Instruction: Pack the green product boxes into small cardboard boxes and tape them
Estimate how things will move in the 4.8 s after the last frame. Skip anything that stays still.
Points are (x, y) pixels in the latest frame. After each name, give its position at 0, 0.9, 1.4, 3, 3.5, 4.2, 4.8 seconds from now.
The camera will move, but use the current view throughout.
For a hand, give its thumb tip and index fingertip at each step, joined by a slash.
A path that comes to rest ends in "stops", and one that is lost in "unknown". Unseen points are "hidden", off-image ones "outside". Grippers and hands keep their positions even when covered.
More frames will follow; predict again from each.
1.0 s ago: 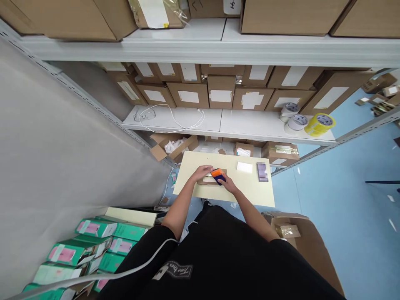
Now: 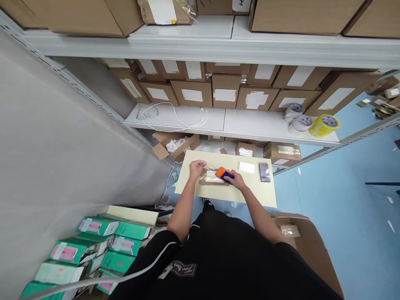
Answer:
orange and blue tape dispenser: (224, 174) (221, 173) (220, 173) (211, 171) (201, 171) (228, 180) (199, 168)
small brown cardboard box: (213, 178) (213, 178) (213, 178) (200, 173) (196, 170) (207, 171) (196, 169)
left hand: (205, 165)/(206, 165) (199, 172)/(199, 174) (199, 172)/(200, 175) (188, 168)/(188, 170) (193, 166)/(194, 165) (202, 164)/(203, 164) (190, 161)/(190, 158)
right hand: (224, 177)/(226, 176) (222, 175)/(228, 176) (220, 175)/(227, 176) (214, 173)/(223, 176) (205, 171)/(212, 172) (232, 178)/(237, 183) (203, 167)/(210, 170)

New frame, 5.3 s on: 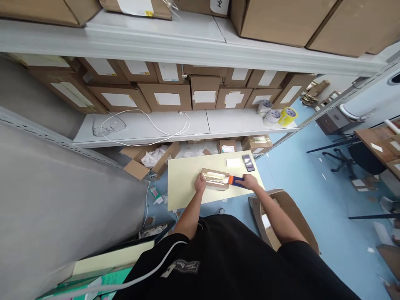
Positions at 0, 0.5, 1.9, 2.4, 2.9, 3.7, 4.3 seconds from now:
orange and blue tape dispenser: (236, 181) (228, 178) (214, 177) (227, 174) (232, 181) stops
small brown cardboard box: (215, 179) (203, 177) (201, 176) (200, 177) (200, 176) (209, 171) (212, 168)
left hand: (202, 176)/(201, 174) (189, 174)/(187, 174) (192, 173)/(191, 172) (192, 173)/(191, 172) (192, 173)/(190, 172) (205, 184)/(206, 174) (215, 181)/(217, 172)
right hand: (235, 182)/(242, 182) (228, 178)/(234, 181) (216, 181)/(218, 178) (227, 177)/(228, 178) (206, 178)/(207, 175) (218, 180)/(221, 169) (236, 164)/(239, 164)

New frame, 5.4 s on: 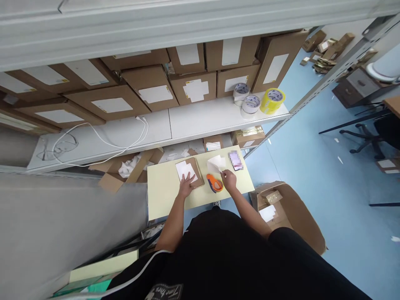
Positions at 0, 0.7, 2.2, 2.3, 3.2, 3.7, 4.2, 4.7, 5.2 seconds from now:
white adhesive label: (215, 164) (216, 172) (203, 174) (200, 175) (141, 183) (142, 180) (149, 181) (163, 180) (156, 182)
left hand: (197, 187)/(195, 176) (201, 185)/(199, 177) (210, 191)/(209, 184) (203, 187)/(198, 179) (140, 191)/(146, 190) (140, 187)/(146, 186) (151, 184)/(147, 176) (151, 184)/(163, 187) (152, 188)/(157, 194)
right hand: (222, 174)/(222, 177) (223, 177)/(227, 180) (206, 178)/(207, 180) (203, 180)/(203, 180) (154, 192)/(158, 192) (153, 190)/(158, 190) (158, 187)/(162, 188) (159, 187)/(165, 187) (149, 190)/(159, 189)

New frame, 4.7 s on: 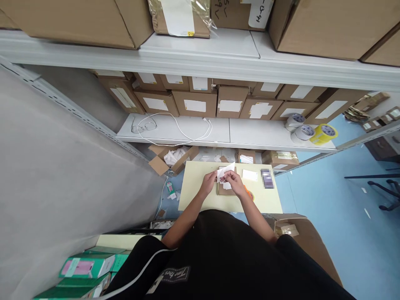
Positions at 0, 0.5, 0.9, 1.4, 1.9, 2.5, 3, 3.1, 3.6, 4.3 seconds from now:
white adhesive label: (226, 171) (218, 171) (175, 171) (149, 184) (202, 177) (230, 181) stops
white label backing paper: hidden (223, 169) (211, 169) hidden hidden hidden hidden hidden hidden hidden
left hand: (218, 170)/(220, 177) (215, 175)/(213, 182) (170, 171)/(173, 178) (148, 186)/(153, 186) (207, 186)/(206, 180) (227, 186)/(225, 185) (227, 188)/(227, 188) (227, 189)/(227, 188) (227, 189)/(228, 188) (226, 197)/(227, 184)
right hand: (224, 175)/(224, 177) (214, 176)/(218, 178) (214, 168)/(218, 165) (174, 160)/(178, 158) (206, 177)/(208, 179) (234, 186)/(236, 188) (237, 190)/(240, 187) (237, 191)/(239, 187) (237, 191)/(239, 189) (232, 191)/(231, 188)

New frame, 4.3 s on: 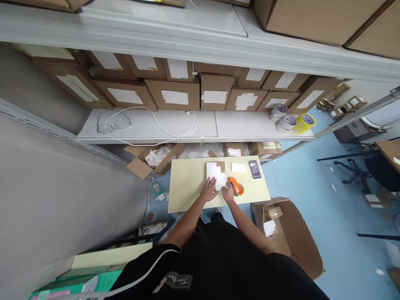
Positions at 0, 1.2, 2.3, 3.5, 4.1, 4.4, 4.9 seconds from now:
small brown cardboard box: (216, 176) (214, 174) (304, 215) (274, 207) stops
left hand: (218, 193)/(217, 180) (214, 182)/(207, 171) (323, 225)/(316, 208) (284, 186)/(280, 177) (235, 178)/(231, 169) (227, 182)/(224, 174) (224, 191)/(222, 184)
right hand: (223, 187)/(222, 183) (219, 188)/(220, 186) (328, 237)/(324, 233) (291, 189)/(289, 181) (249, 177)/(248, 168) (242, 183)/(242, 178) (231, 194)/(232, 190)

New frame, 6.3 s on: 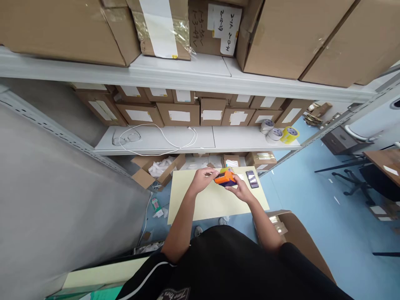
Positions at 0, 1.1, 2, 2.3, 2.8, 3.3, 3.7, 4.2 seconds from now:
orange and blue tape dispenser: (226, 178) (250, 162) (257, 135) (257, 136) (259, 138) hidden hidden hidden
left hand: (219, 172)/(220, 174) (249, 152)/(250, 147) (235, 167)/(228, 154) (227, 178)/(220, 166) (210, 214)/(203, 203) outside outside outside
right hand: (226, 187)/(227, 177) (249, 167)/(247, 165) (254, 137)/(254, 134) (251, 140)/(251, 134) (218, 181)/(212, 173) (167, 296)/(156, 286) outside outside

